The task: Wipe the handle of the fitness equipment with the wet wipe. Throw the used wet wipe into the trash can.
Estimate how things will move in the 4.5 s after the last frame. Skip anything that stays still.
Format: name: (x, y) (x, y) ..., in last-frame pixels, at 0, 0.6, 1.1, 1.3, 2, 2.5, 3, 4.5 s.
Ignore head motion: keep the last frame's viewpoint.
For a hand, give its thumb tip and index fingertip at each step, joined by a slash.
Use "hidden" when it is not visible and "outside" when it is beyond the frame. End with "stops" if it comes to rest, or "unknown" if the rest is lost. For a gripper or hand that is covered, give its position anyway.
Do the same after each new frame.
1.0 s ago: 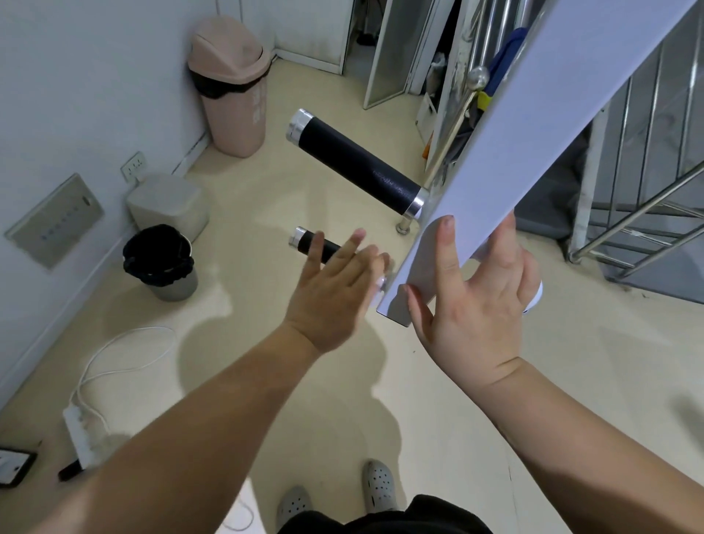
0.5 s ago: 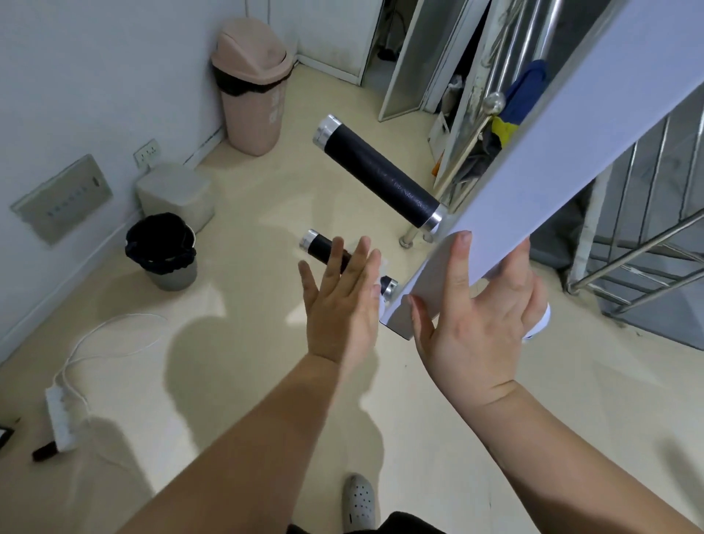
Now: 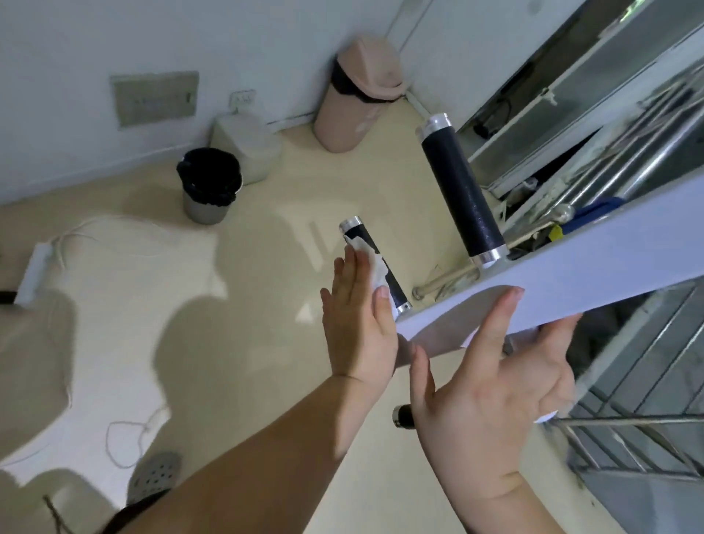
white wet wipe: (373, 263) (373, 270) (368, 241) (377, 247) (195, 291) (112, 139) (159, 77) (222, 79)
left hand: (376, 287)/(359, 247) (372, 279)/(388, 309) (369, 259)/(359, 233) (377, 267)/(383, 255) (198, 273)/(187, 277) (85, 97)/(101, 108) (145, 48)/(146, 46) (176, 19)/(177, 21)
right hand: (421, 335)/(518, 290) (421, 364)/(507, 300) (424, 357)/(505, 298) (424, 350)/(491, 297) (292, 309)/(303, 260) (92, 139)/(103, 107) (151, 60)/(157, 59) (230, 73)/(228, 76)

